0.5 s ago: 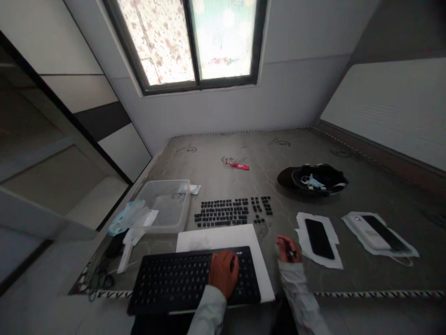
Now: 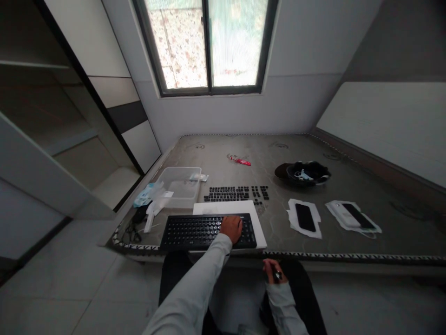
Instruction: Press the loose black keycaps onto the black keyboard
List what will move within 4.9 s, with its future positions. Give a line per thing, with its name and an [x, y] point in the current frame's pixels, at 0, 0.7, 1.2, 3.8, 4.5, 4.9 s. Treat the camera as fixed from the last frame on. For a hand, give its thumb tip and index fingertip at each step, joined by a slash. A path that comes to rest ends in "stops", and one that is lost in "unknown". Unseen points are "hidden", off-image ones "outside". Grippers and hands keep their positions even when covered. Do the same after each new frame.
black keycap puller tool: [277, 274] [303, 295] [296, 280] [251, 224] [256, 223] [259, 222]
right hand: [267, 262]/[264, 263] [287, 279]/[283, 276] [280, 266]/[274, 264] [240, 219]/[242, 228] unknown

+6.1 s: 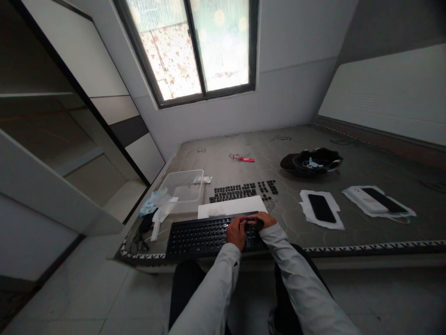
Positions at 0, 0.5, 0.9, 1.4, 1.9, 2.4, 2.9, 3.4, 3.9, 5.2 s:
black keycap puller tool: [257, 223] [258, 223] [259, 222] [259, 232] [263, 224] [260, 224] [258, 224] [256, 224] [269, 216] [282, 179]
right hand: [249, 221]/[248, 217] [250, 220]/[248, 218] [252, 217]/[251, 218] [252, 233]/[251, 229] [255, 220]/[254, 220] [252, 222]/[251, 219] [253, 223]/[251, 221] [250, 223]/[249, 222] [265, 211]/[264, 211] [280, 185]/[282, 185]

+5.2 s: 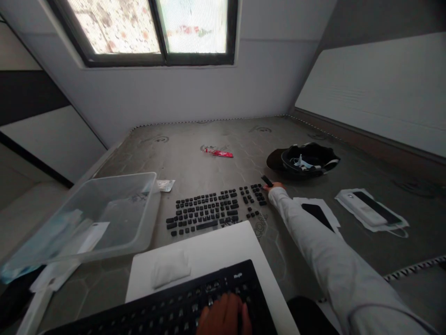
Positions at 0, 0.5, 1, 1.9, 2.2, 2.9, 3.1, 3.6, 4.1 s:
black keycap puller tool: [267, 181] [269, 180] [270, 179] [309, 275] [294, 283] [276, 280] [278, 277] [279, 284] [272, 279]

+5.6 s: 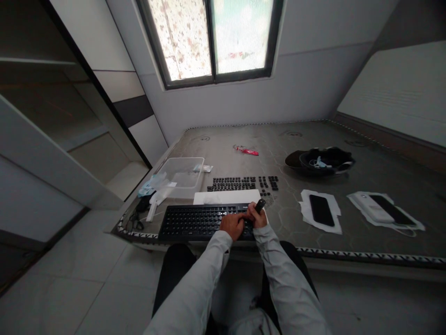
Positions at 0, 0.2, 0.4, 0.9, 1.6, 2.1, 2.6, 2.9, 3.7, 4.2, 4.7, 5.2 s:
black keycap puller tool: [259, 207] [255, 207] [256, 207] [255, 211] [258, 218] [268, 219] [254, 217] stops
left hand: [242, 220]/[249, 218] [242, 220]/[248, 218] [242, 221]/[249, 217] [244, 221]/[247, 219] [246, 222]/[248, 221] [244, 216]/[245, 217] [239, 212]/[242, 212] [239, 212]/[242, 211] [240, 214]/[243, 210] stops
right hand: [249, 205]/[251, 213] [246, 205]/[248, 211] [246, 204]/[248, 212] [246, 207]/[248, 217] [245, 215]/[246, 221] [258, 209]/[257, 220] [246, 211]/[247, 213] stops

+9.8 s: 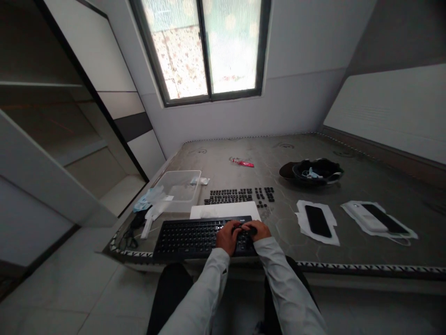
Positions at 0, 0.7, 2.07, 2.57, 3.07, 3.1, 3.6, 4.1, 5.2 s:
black keycap puller tool: [252, 231] [252, 231] [274, 215] [280, 201] [283, 191] [283, 191] [285, 190] [279, 185] [269, 227]
left hand: [238, 229]/[240, 225] [238, 230]/[242, 225] [242, 231]/[245, 230] [241, 232]/[246, 232] [241, 232]/[246, 233] [241, 231]/[246, 233] [242, 234]/[247, 234] [240, 232]/[245, 231] [240, 239]/[249, 237]
right hand: [243, 226]/[243, 227] [244, 227]/[243, 225] [269, 211]/[270, 210] unknown

